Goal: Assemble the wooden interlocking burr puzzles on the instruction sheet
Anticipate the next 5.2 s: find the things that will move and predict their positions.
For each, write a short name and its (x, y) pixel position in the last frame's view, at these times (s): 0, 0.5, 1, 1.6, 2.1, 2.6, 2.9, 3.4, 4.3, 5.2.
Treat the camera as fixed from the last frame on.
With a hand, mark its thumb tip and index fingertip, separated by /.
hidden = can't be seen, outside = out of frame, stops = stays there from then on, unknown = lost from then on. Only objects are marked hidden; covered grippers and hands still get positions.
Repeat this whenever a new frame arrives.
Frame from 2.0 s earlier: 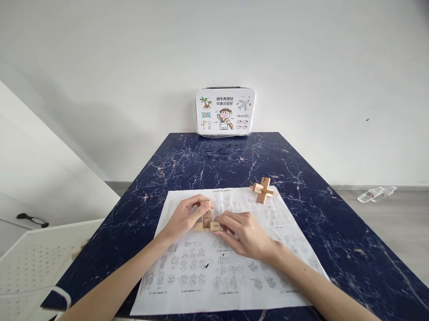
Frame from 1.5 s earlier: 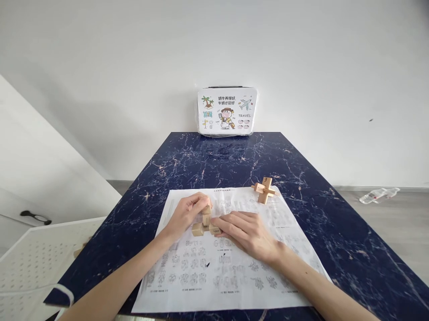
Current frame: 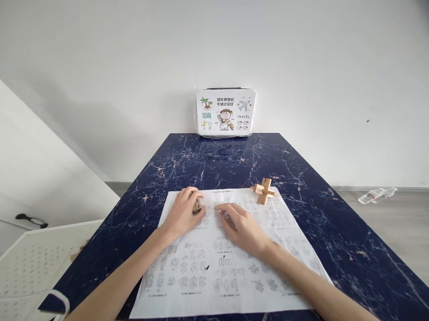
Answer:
light wooden notched puzzle piece: (189, 202) (181, 201) (173, 201) stops
light wooden notched puzzle piece: (197, 206) (187, 200) (178, 194) stops
brown wooden slotted puzzle slat: (264, 191) (264, 191) (265, 186) (260, 186) (227, 207) (217, 211) (215, 213) (217, 217) (217, 219) (214, 209)
brown wooden slotted puzzle slat: (263, 191) (263, 191) (264, 189) (262, 187) (228, 207) (219, 211) (217, 213) (215, 217) (215, 218) (215, 208)
brown wooden slotted puzzle slat: (265, 191) (265, 191) (266, 190) (263, 186) (225, 205) (216, 210) (215, 214) (218, 218) (219, 218) (215, 207)
left hand: (202, 205)/(204, 200) (199, 200)/(204, 196) (211, 216)/(215, 218) (211, 216)/(216, 220) (215, 217)/(219, 196) (229, 234)/(219, 197) (228, 234)/(217, 200) (227, 237)/(219, 198) (229, 242)/(222, 199) (220, 229)/(219, 196)
right hand: (225, 218)/(216, 212) (225, 217)/(217, 215) (256, 182)/(248, 196) (252, 184)/(249, 194) (225, 223)/(240, 244) (225, 218)/(238, 244) (232, 209)/(242, 227) (227, 210)/(237, 228) (224, 214)/(233, 230) (220, 220)/(223, 224)

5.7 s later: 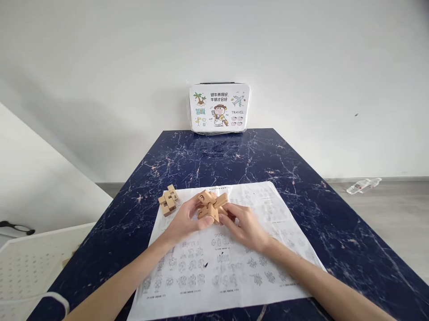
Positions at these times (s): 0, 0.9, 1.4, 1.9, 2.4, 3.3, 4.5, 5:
brown wooden slotted puzzle slat: (212, 208) (210, 206) (212, 213) (211, 214) (211, 215) (208, 220) (189, 194) (183, 196)
brown wooden slotted puzzle slat: (212, 204) (211, 203) (212, 209) (212, 210) (213, 211) (212, 214) (210, 218) (211, 214)
brown wooden slotted puzzle slat: (214, 204) (214, 202) (212, 206) (212, 206) (213, 208) (215, 213) (212, 216) (214, 213)
left hand: (213, 217)/(216, 201) (212, 210)/(219, 198) (218, 228)/(216, 195) (215, 229)/(215, 196) (217, 230)/(216, 196) (219, 237)/(218, 201) (199, 202)/(188, 183) (189, 203)/(186, 184)
right hand: (220, 216)/(225, 225) (218, 214)/(232, 225) (225, 213)/(225, 220) (225, 211)/(225, 215) (226, 211)/(225, 216) (224, 216)/(224, 219) (223, 221)/(229, 224) (223, 218)/(230, 222)

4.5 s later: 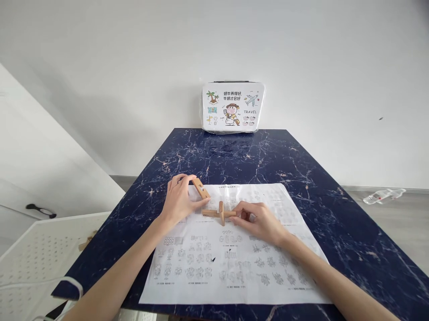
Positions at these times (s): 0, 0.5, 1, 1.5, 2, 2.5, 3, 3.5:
brown wooden slotted puzzle slat: (219, 214) (221, 211) (223, 204) (220, 211) (220, 206) (225, 207) (227, 206) (192, 170)
brown wooden slotted puzzle slat: (222, 213) (223, 210) (227, 206) (224, 214) (229, 209) (231, 210) (241, 210) (220, 199)
left hand: (209, 198)/(198, 179) (198, 198)/(197, 180) (227, 233)/(223, 184) (228, 238)/(229, 193) (220, 207)/(222, 191) (219, 199)/(226, 200) (220, 200)/(226, 203) (189, 174)/(194, 173)
right hand: (232, 218)/(238, 222) (233, 216)/(239, 220) (233, 206)/(240, 215) (230, 213)/(238, 221) (232, 209)/(238, 217) (239, 212)/(227, 203) (241, 208)/(231, 203) (216, 195)/(217, 197)

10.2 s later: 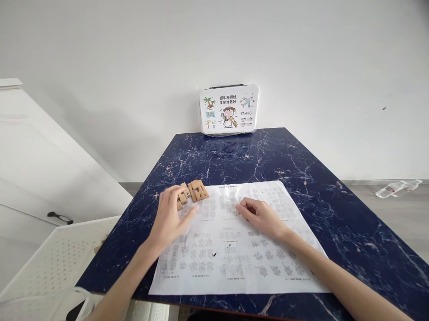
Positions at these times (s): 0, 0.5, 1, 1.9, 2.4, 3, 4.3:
light wooden notched puzzle piece: (177, 201) (176, 199) (175, 197) (224, 217) (223, 216) (219, 205) (228, 212)
light wooden notched puzzle piece: (182, 197) (182, 195) (180, 195) (230, 215) (226, 218) stops
light wooden notched puzzle piece: (186, 191) (187, 192) (185, 193) (237, 215) (236, 215) (240, 210) (237, 214)
left hand: (195, 206)/(188, 189) (194, 201)/(185, 180) (191, 200)/(183, 183) (245, 234)/(239, 201) (231, 238)/(227, 205) (222, 220)/(221, 194) (232, 224)/(232, 201)
right hand: (237, 205)/(249, 217) (237, 206)/(249, 218) (236, 206)/(249, 218) (240, 200)/(248, 213) (238, 208)/(242, 210) (236, 223)/(236, 203) (234, 223)/(224, 199)

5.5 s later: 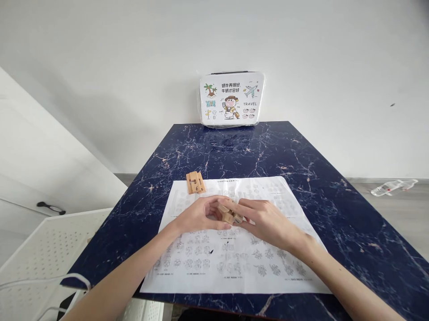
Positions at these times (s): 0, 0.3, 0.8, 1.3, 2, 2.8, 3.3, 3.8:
light wooden notched puzzle piece: (225, 213) (225, 213) (226, 209) (227, 203) (227, 201) (238, 198) (233, 195) (216, 184)
light wooden notched puzzle piece: (232, 211) (230, 211) (228, 202) (227, 206) (226, 207) (231, 199) (226, 197) (207, 186)
left hand: (232, 229)/(236, 207) (231, 230)/(236, 206) (227, 221)/(229, 188) (228, 223)/(229, 189) (227, 217)/(228, 186) (228, 200)/(239, 201) (226, 196)/(236, 201) (211, 183)/(214, 195)
right hand: (239, 216)/(219, 200) (240, 216)/(219, 201) (236, 210)/(225, 190) (236, 213)/(234, 206) (233, 216)/(232, 211) (231, 212)/(236, 214) (228, 214)/(232, 208) (223, 228)/(224, 202)

